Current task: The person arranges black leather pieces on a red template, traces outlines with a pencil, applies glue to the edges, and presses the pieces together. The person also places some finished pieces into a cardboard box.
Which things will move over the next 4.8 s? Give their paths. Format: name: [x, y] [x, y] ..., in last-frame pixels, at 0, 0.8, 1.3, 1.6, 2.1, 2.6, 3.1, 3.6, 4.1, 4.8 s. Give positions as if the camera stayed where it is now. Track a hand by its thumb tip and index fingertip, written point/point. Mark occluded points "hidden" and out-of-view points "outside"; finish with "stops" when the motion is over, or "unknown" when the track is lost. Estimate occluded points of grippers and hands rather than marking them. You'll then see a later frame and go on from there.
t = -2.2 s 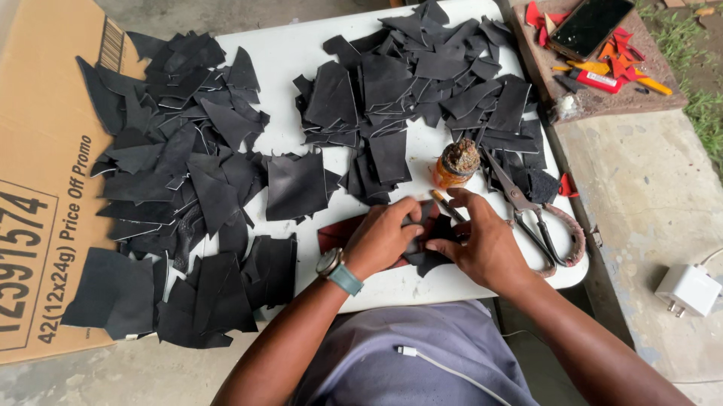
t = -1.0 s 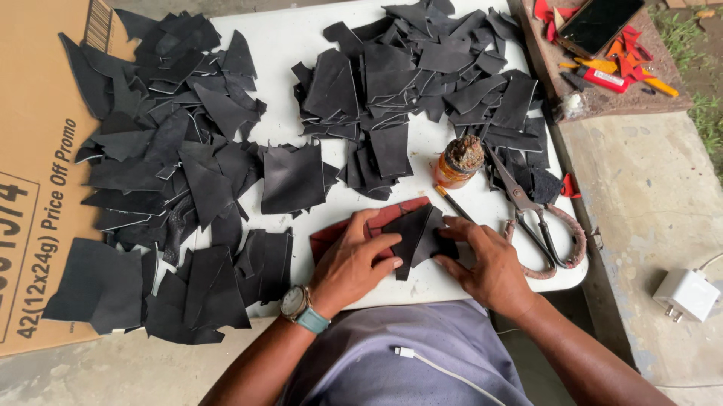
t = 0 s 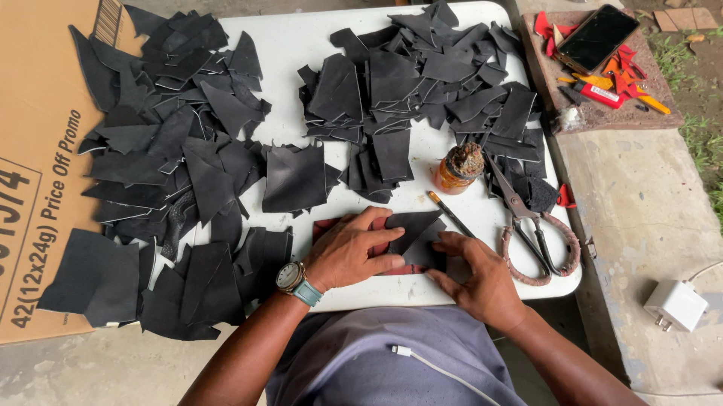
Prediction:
small angular black leather piece: [427, 250] [425, 261] [426, 260] [425, 261] [425, 264] [424, 265] [432, 256] stops
left hand: [400, 265]/[400, 234] [390, 282]/[404, 240] [392, 269]/[399, 245] [386, 265]/[400, 243] [391, 288]/[401, 245] [394, 281]/[406, 246] [403, 276]/[413, 243] [403, 280]/[411, 245] [404, 280]/[413, 247] [405, 281]/[418, 250]
right hand: [432, 275]/[446, 235] [436, 295]/[443, 251] [442, 292]/[450, 242] [442, 294]/[451, 244] [442, 292]/[440, 247] [439, 295]/[435, 253] [448, 281]/[446, 244] [451, 284]/[453, 246] [450, 282]/[453, 243] [446, 280]/[442, 230]

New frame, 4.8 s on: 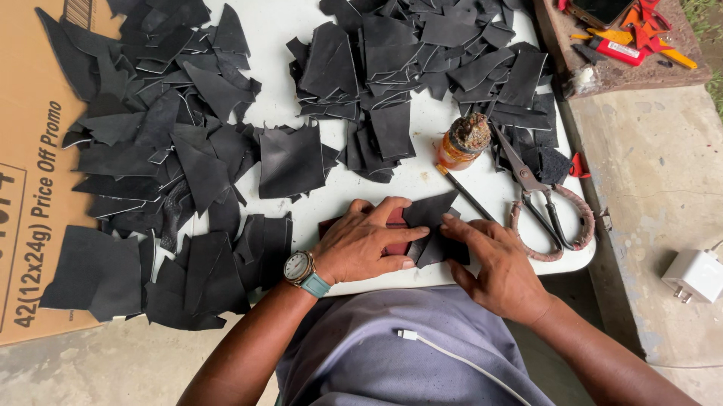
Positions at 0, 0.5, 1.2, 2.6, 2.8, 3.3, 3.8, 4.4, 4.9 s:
left hand: [409, 270]/[422, 237] [412, 274]/[421, 237] [411, 268]/[422, 233] [399, 264]/[427, 249] [403, 265]/[428, 248] [414, 269]/[433, 250] [296, 162]/[264, 122] [302, 193]/[258, 145] [296, 185]/[258, 143]
right hand: [453, 268]/[447, 216] [452, 271]/[450, 221] [451, 271]/[449, 229] [478, 243]/[485, 193] [463, 249]/[474, 200] [445, 259]/[447, 202] [447, 260]/[443, 190] stops

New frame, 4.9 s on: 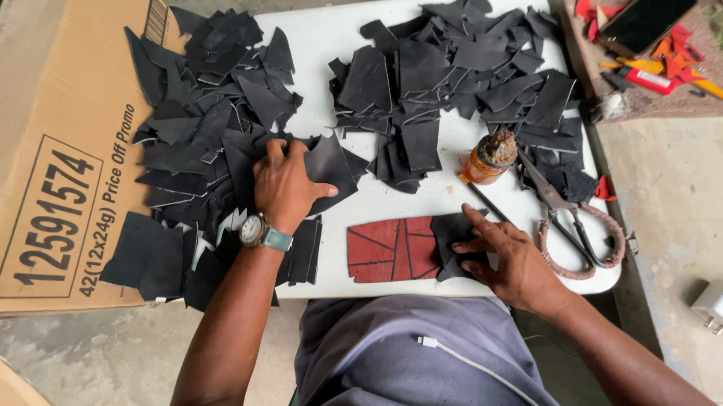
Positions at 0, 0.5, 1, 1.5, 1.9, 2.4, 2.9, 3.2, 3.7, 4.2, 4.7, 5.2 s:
small angular black leather piece: [456, 262] [467, 261] [478, 261] [467, 264] [468, 264] [465, 262] [446, 272] [454, 273] [461, 266] [462, 264] [472, 272] [472, 272]
square black leather piece: [325, 171] [457, 275] [427, 260] [409, 251] [411, 250] [415, 247] [408, 245] [409, 244] [412, 241] [414, 240] stops
black pencil: [489, 205] [489, 205] [489, 205] [489, 205] [489, 205] [489, 205] [489, 205] [489, 205] [489, 205] [489, 205] [493, 207] [507, 202]
left hand: [330, 188]/[300, 149] [442, 237]/[438, 219] [424, 248]/[426, 234] [413, 256]/[416, 229] [417, 256]/[419, 226] [414, 260]/[417, 235] [413, 268]/[433, 240] [422, 286]/[432, 245] [424, 281]/[433, 244] [439, 271]/[432, 249] [435, 270]/[427, 251] [438, 267]/[435, 243]
right hand: [466, 268]/[465, 202] [470, 270]/[464, 212] [468, 262]/[480, 187] [468, 263]/[480, 190] [467, 263]/[477, 192] [468, 263]/[477, 192] [468, 265]/[474, 196] [467, 264]/[476, 197] [468, 264]/[477, 198] [468, 265]/[478, 200] [504, 229]/[505, 199] [487, 220]/[490, 213]

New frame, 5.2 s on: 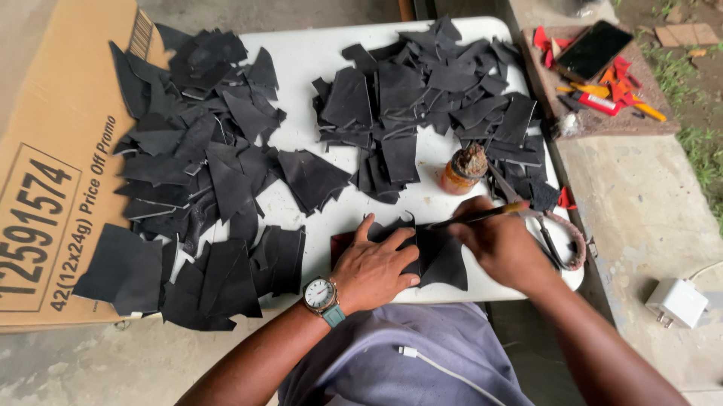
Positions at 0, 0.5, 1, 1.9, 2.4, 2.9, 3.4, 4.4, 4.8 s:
black pencil: [474, 217] [438, 219] [445, 229] [445, 245] [452, 264] [450, 272] [451, 274] [446, 254] [446, 276]
right hand: [457, 234]/[459, 228] [430, 236]/[429, 223] [428, 245]/[424, 230] [430, 264]/[429, 252] [435, 282]/[435, 271] [436, 285]/[432, 277] [435, 287]/[433, 281] [437, 273]/[434, 268] [434, 285]/[432, 275]

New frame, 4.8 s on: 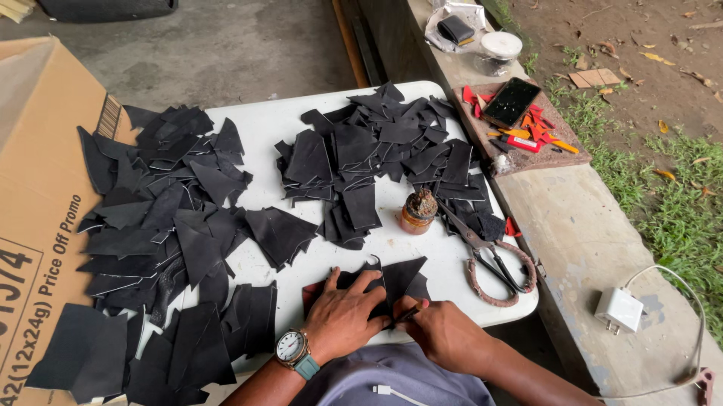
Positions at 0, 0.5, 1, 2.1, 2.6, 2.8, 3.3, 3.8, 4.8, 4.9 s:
triangular black leather piece: [400, 274] [400, 274] [400, 274] [386, 277] [398, 277] [392, 259] [399, 286] [374, 274] stops
small angular black leather piece: [417, 288] [417, 288] [417, 288] [394, 303] [404, 304] [413, 289] hidden hidden [334, 289] [334, 289]
square black leather piece: [361, 293] [346, 296] [346, 298] [312, 268] [317, 261] stops
black pencil: [407, 314] [408, 299] [403, 257] [440, 283] stops
glue-crusted jar lid: [421, 204] [421, 204] [421, 204] [421, 204] [421, 204] [421, 204] [421, 204] [415, 210] [376, 181] [376, 182]
left hand: [384, 322]/[376, 303] [385, 324]/[378, 302] [384, 328]/[378, 302] [341, 304]/[334, 276] [392, 281]/[386, 264] [387, 269]/[380, 252] [402, 283]/[393, 262] [398, 251]/[379, 208] [388, 191]/[372, 169] [388, 192]/[373, 170]
right hand: [401, 325]/[399, 315] [403, 317]/[399, 306] [395, 280]/[396, 272] [405, 314]/[407, 283] [408, 302]/[414, 276] [423, 290]/[425, 266] [408, 280]/[413, 253] [414, 241]/[437, 176] [403, 254]/[408, 221] [405, 254]/[407, 226]

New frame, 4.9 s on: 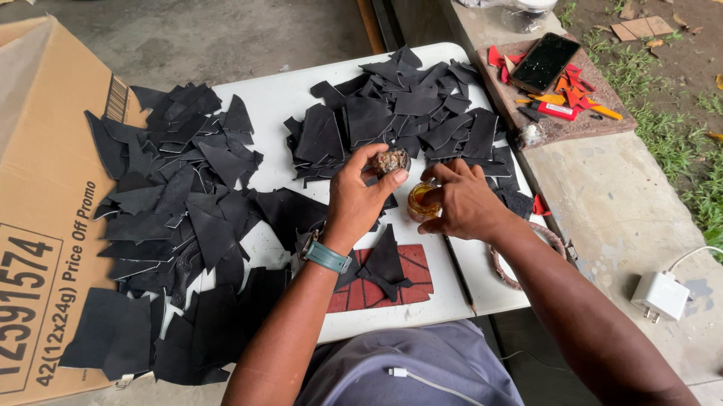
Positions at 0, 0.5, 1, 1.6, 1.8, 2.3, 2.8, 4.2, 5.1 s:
triangular black leather piece: [385, 259] [385, 259] [385, 259] [388, 268] [376, 254] [389, 265] [377, 260] [356, 295] [353, 255]
glue-crusted jar lid: [391, 161] [400, 182] [426, 202] stops
left hand: [405, 172]/[388, 147] [410, 195]/[398, 169] [436, 220]/[430, 180] [389, 266]/[376, 249] [381, 252]/[369, 239] [385, 246]/[382, 250] [385, 241]/[379, 225] [360, 256]/[376, 220] [366, 265]/[370, 203]
right hand: [424, 237]/[427, 206] [441, 240]/[427, 206] [503, 210]/[515, 172] [413, 282]/[428, 216] [420, 260]/[441, 204] [408, 233]/[430, 176] [405, 236]/[441, 164] [424, 279]/[413, 223] [432, 254]/[437, 210]

